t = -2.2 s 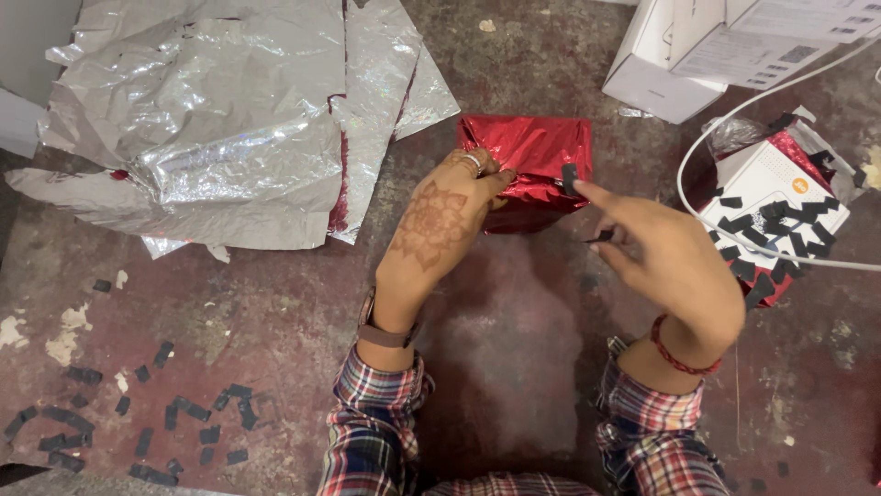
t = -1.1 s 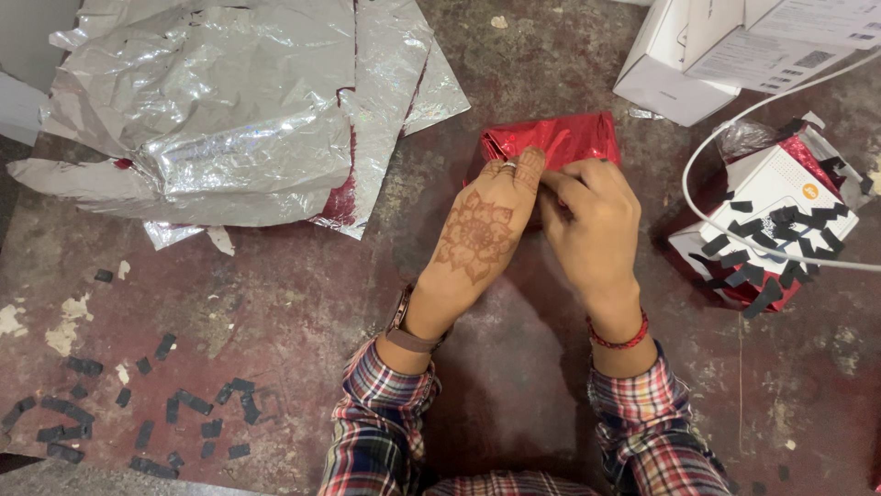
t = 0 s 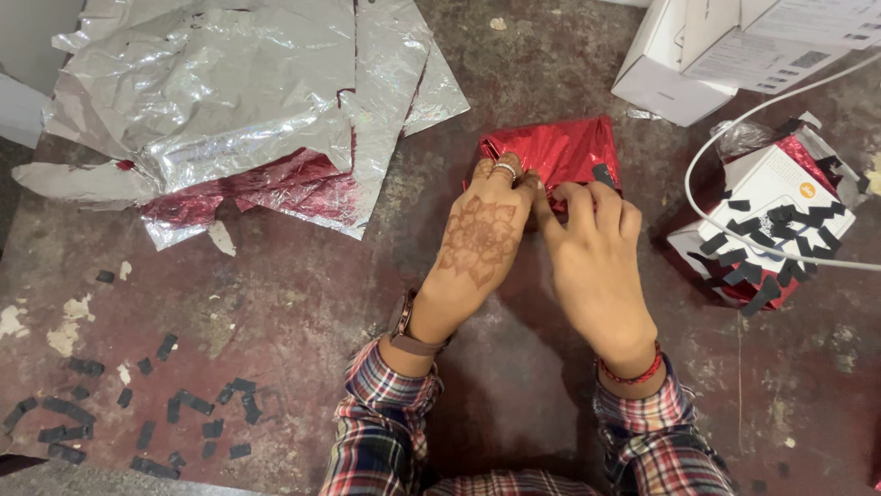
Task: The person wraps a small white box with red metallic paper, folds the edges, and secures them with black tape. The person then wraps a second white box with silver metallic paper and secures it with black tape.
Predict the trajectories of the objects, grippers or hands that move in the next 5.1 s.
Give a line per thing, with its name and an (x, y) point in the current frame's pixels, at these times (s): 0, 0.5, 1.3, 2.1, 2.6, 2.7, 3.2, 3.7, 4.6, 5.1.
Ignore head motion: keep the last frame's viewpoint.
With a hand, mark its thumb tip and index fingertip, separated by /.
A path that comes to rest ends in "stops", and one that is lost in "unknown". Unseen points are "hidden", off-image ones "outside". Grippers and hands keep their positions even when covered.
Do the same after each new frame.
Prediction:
red foil-wrapped box: (549, 165) (549, 165) (549, 168) (542, 169) (541, 168) (541, 168) (542, 168) (552, 206) (531, 230) (531, 144)
black tape piece: (603, 175) (603, 175) (599, 176) (626, 160) (595, 174) (595, 181) (595, 208) (596, 228) hidden hidden
black tape piece: hidden (537, 187) (530, 182) hidden hidden hidden hidden (534, 237) hidden hidden
left hand: (521, 223)/(536, 178) (528, 222)/(534, 169) (525, 194)/(528, 174) (550, 217)/(576, 166) (555, 220)/(579, 168) (553, 221)/(583, 167) (562, 214)/(585, 165) (468, 144)/(437, 103) (463, 250)/(424, 211) (474, 181)/(457, 156)
right hand: (554, 242)/(539, 192) (569, 251)/(540, 203) (605, 193)/(608, 162) (640, 163)/(642, 148) (610, 199)/(601, 184) (610, 205)/(605, 190) (599, 194)/(607, 176) (600, 243)/(623, 144) (549, 323)/(618, 261) (541, 203)/(578, 159)

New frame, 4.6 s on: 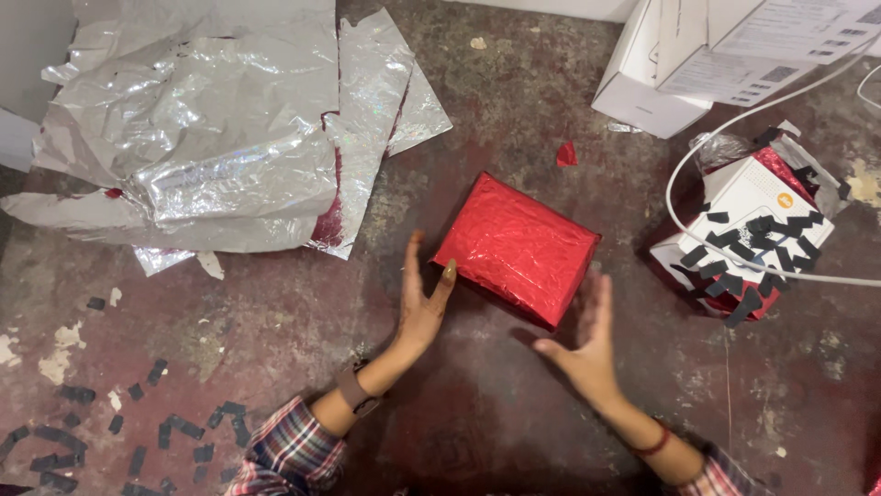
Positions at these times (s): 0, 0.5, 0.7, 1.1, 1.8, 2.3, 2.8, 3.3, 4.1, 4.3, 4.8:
red foil-wrapped box: (518, 251) (513, 169) (521, 107) (526, 12) (525, 9) (522, 21) stops
silver and red foil sheet: (193, 145) (193, 145) (193, 145) (193, 145) (193, 145) (193, 145) (288, 208) (454, 228) (470, 223) (470, 221) (488, 223)
left hand: (453, 271)/(414, 232) (462, 202)/(445, 178) (471, 136)/(451, 116) (484, 28)/(451, 19) (511, 67)/(466, 38) (323, 225)/(320, 168) (402, 312)/(404, 282) (459, 410)/(478, 395) (397, 288)/(390, 254) (455, 235)/(428, 194) (484, 233)/(457, 182)
right hand: (541, 341)/(607, 277) (529, 222)/(564, 178) (535, 150)/(569, 112) (539, 34)/(596, 14) (513, 69)/(584, 42) (427, 214)/(458, 151) (445, 253)/(461, 207) (517, 239)/(523, 188) (566, 241)/(563, 213) (537, 219)/(550, 170) (601, 171)/(676, 123)

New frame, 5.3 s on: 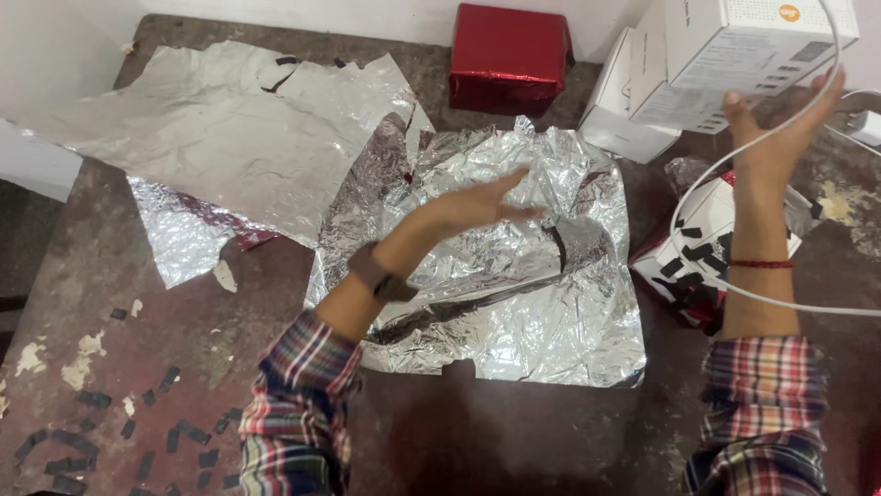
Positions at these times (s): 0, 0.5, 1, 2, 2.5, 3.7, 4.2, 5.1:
silver and red foil sheet: (479, 255) (479, 255) (479, 255) (479, 255) (479, 255) (486, 255) (497, 252) (520, 264)
white box with QR code picture: (764, 41) (761, 49) (633, 82) (485, 238) (498, 231) (491, 232) (497, 227) (508, 239)
left hand: (539, 209)/(522, 167) (686, 74)/(649, 8) (585, 193)/(549, 114) (472, 329)/(425, 279) (473, 319)/(440, 266) (356, 263)/(343, 260) (383, 236)/(402, 213) (452, 213)/(436, 179)
right hand: (729, 120)/(839, 76) (751, 84)/(853, 35) (624, 160)/(684, 136) (499, 300)/(531, 278) (517, 290)/(544, 268) (524, 276)/(547, 226) (558, 217)/(549, 187) (562, 217)/(558, 188)

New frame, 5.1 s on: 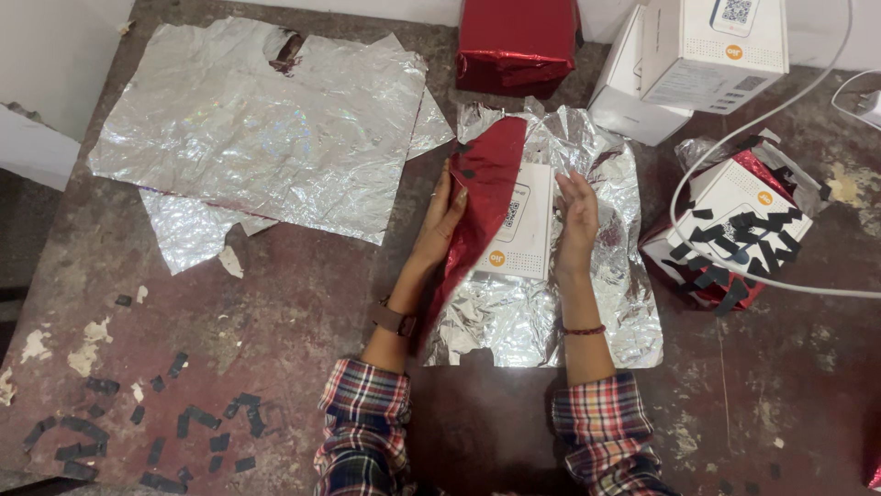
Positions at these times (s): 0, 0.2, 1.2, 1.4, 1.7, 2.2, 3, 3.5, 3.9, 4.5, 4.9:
black tape piece: hidden hidden hidden hidden hidden hidden hidden hidden hidden (693, 246) (550, 218)
left hand: (463, 196)/(446, 161) (478, 209)/(446, 161) (465, 198)/(462, 172) (472, 207)/(459, 169) (478, 213)/(456, 160) (481, 216)/(455, 158) (476, 210)/(446, 148) (500, 270)/(494, 190) (498, 281)/(500, 207) stops
right hand: (577, 199)/(571, 170) (570, 198)/(561, 172) (504, 217)/(524, 187) (503, 221)/(539, 176) (509, 219)/(550, 168) (497, 228)/(512, 183) (495, 232)/(514, 184) (503, 229)/(536, 169) (651, 266)/(696, 245) (703, 247)/(713, 243) (558, 222)/(565, 206)

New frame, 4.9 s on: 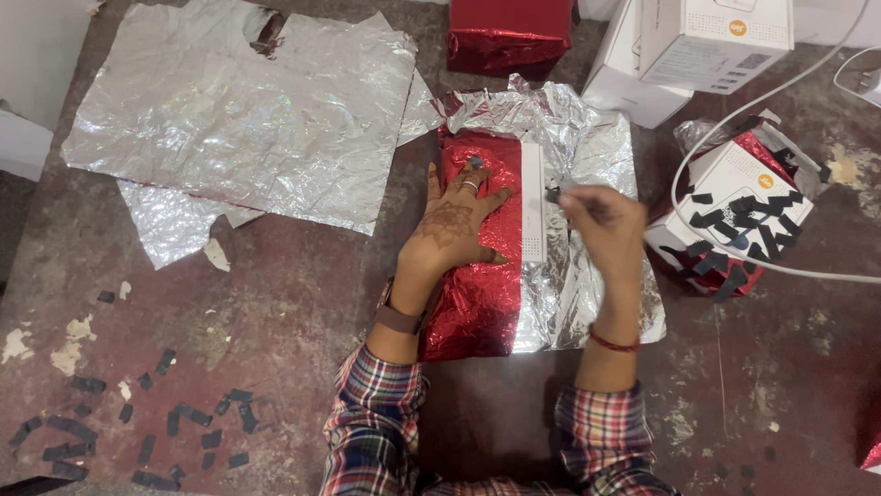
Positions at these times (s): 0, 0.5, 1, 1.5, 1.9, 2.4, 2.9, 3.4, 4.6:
black tape piece: (555, 196) (515, 197) (515, 197) (524, 192) (524, 190) (520, 191) (526, 195) stops
black tape piece: hidden hidden hidden hidden hidden hidden hidden (710, 212) (616, 172)
left hand: (499, 264)/(508, 189) (503, 266)/(502, 157) (502, 266)/(504, 179) (504, 268)/(510, 184) (506, 266)/(511, 192) (505, 266)/(508, 194) (503, 267)/(508, 189) (504, 266)/(509, 187) (497, 192)/(502, 162)
right hand: (561, 201)/(568, 184) (525, 196)/(531, 184) (524, 197)/(534, 186) (522, 198)/(533, 188) (525, 197)/(552, 183) (516, 201)/(547, 186) (615, 184)/(624, 168) (700, 202)/(716, 196) (621, 177)/(623, 165)

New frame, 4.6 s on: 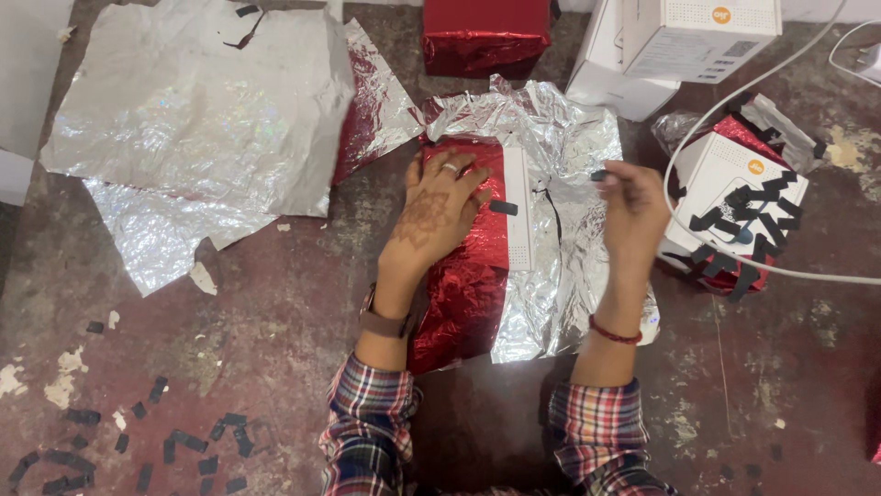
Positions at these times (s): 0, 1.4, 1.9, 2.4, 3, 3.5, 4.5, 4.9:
black tape piece: (600, 175) (505, 159) stops
left hand: (481, 202)/(484, 171) (511, 217)/(494, 139) (513, 215)/(499, 163) (511, 214)/(496, 163) (509, 213)/(496, 166) (500, 236)/(486, 164) (501, 206)/(453, 145) (498, 204)/(456, 151)
right hand: (607, 178)/(609, 166) (518, 156)/(520, 153) (513, 155)/(537, 147) (510, 155)/(538, 145) (529, 157)/(543, 148) (525, 188)/(551, 149) (505, 214)/(543, 151) (511, 211)/(543, 156)

